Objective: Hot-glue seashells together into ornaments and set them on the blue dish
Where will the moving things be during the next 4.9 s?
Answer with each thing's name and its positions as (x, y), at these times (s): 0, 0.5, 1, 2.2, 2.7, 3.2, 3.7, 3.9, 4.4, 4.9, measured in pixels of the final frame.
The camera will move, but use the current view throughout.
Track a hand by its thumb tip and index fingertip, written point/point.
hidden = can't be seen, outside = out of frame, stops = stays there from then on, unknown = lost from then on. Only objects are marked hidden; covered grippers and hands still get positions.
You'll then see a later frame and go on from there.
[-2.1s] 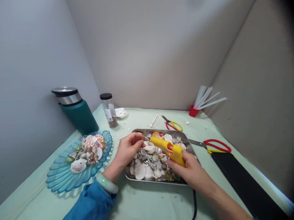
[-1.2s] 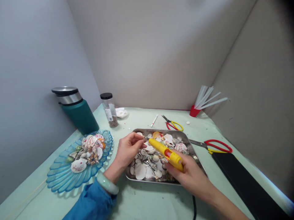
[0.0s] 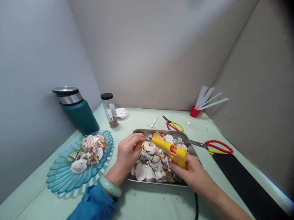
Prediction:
yellow hot glue gun: (171, 150) (171, 150) (170, 150) (158, 171) stops
orange scallop shell: (158, 135) (158, 135) (158, 135) (158, 135) (157, 134) (155, 150) (154, 149) (156, 151) stops
small slender shell piece: (147, 138) (147, 138) (147, 138) (135, 135) (137, 137) (150, 142) (149, 141) (151, 142) stops
left hand: (141, 141)/(147, 142) (142, 141)/(148, 141) (141, 140)/(147, 140) (136, 134)/(134, 134) (139, 136)/(137, 136) (149, 143)/(148, 142) (151, 141)/(146, 142) (152, 142)/(149, 143) (152, 144)/(150, 144) (154, 143)/(150, 144)
right hand: (169, 162)/(168, 162) (169, 160)/(166, 157) (170, 161)/(168, 159) (166, 143)/(165, 143) (164, 132)/(165, 135) (162, 141)/(159, 143) (161, 147)/(161, 133) (162, 146)/(162, 135) (165, 147)/(162, 135) (164, 149)/(160, 137)

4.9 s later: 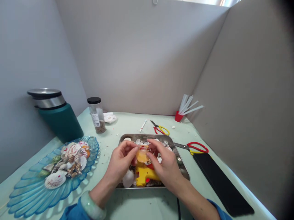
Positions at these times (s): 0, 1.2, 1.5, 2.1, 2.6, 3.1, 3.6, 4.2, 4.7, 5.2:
orange scallop shell: (142, 156) (142, 155) (142, 155) (142, 157) (142, 156) (142, 156) (141, 159) (141, 159) (140, 159) (139, 163)
left hand: (141, 147)/(137, 149) (143, 151)/(145, 150) (143, 151)/(144, 153) (144, 150)/(144, 153) (142, 149)/(143, 150) (142, 150)/(142, 150) (141, 152)/(143, 151) (141, 151)/(142, 151) (141, 149)/(142, 152) (142, 152)/(143, 154)
right hand: (150, 153)/(147, 141) (150, 148)/(151, 153) (150, 148)/(152, 153) (150, 150)/(153, 155) (150, 149)/(151, 154) (149, 151)/(151, 155) (148, 154)/(151, 157) (149, 153)/(150, 157) (148, 153)/(148, 157) (147, 156)/(147, 157)

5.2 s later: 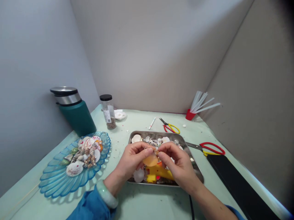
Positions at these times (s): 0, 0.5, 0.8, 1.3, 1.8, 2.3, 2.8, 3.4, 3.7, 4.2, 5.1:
yellow hot glue gun: (157, 173) (157, 173) (157, 173) (157, 173) (157, 173) (155, 170) (175, 137) (177, 142) (176, 143) (174, 145) (161, 155)
orange scallop shell: (151, 159) (153, 156) (152, 157) (151, 160) (154, 158) (143, 146) (142, 145) (156, 158) (154, 159) (154, 161) (145, 147)
small slender shell piece: (153, 150) (154, 147) (154, 149) (154, 148) (154, 148) (138, 136) (139, 137) (156, 151) hidden hidden hidden
left hand: (154, 149)/(155, 151) (154, 148)/(154, 147) (154, 148)/(154, 150) (155, 151)/(154, 153) (157, 151)/(158, 146) (143, 137)/(143, 141) (143, 137)/(143, 141) (159, 151)/(159, 151) (156, 149)/(158, 152) (158, 151)/(158, 154) (145, 140)/(144, 147)
right hand: (160, 153)/(159, 154) (162, 150)/(160, 152) (159, 154)/(158, 153) (159, 158)/(156, 155) (160, 154)/(158, 152) (161, 178)/(164, 166) (168, 147)/(165, 141) (163, 151)/(164, 145) (163, 152)/(163, 148) (162, 154)/(163, 147) (161, 160)/(161, 164)

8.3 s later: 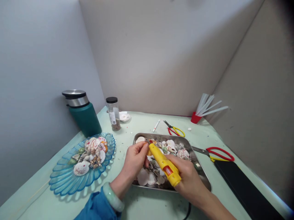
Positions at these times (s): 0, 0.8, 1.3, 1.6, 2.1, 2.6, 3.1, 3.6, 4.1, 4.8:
orange scallop shell: (149, 150) (148, 146) (149, 150) (149, 151) (150, 150) (150, 150) (149, 150) (147, 145) (147, 144) (150, 149)
left hand: (150, 144)/(151, 151) (146, 140)/(150, 144) (150, 143)/(152, 150) (150, 143)/(152, 151) (152, 144)/(152, 152) (151, 143)/(151, 153) (150, 142)/(153, 150) (145, 140)/(150, 145) (145, 140)/(149, 143) (151, 144)/(152, 151)

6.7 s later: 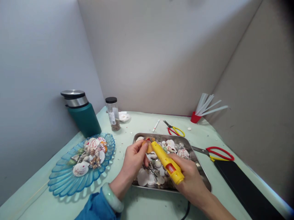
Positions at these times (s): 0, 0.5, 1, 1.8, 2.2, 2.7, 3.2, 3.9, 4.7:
yellow hot glue gun: (167, 162) (168, 161) (165, 159) (160, 167) stops
orange scallop shell: (149, 147) (151, 148) (146, 144) (152, 152) (154, 154) (155, 155) stops
small slender shell piece: (147, 139) (148, 141) (142, 137) (151, 143) (153, 145) (156, 147) stops
left hand: (150, 143)/(152, 148) (150, 144)/(152, 149) (144, 140)/(146, 142) (153, 145)/(154, 149) (155, 147)/(156, 150) (157, 147)/(160, 146) (155, 146)/(156, 149) (156, 145)/(156, 151) (155, 146)/(155, 152)
right hand: (168, 164)/(163, 165) (168, 164)/(166, 167) (164, 165)/(163, 160) (160, 149)/(160, 153) (165, 151)/(166, 160) (165, 152)/(166, 161) (165, 153)/(166, 163) stops

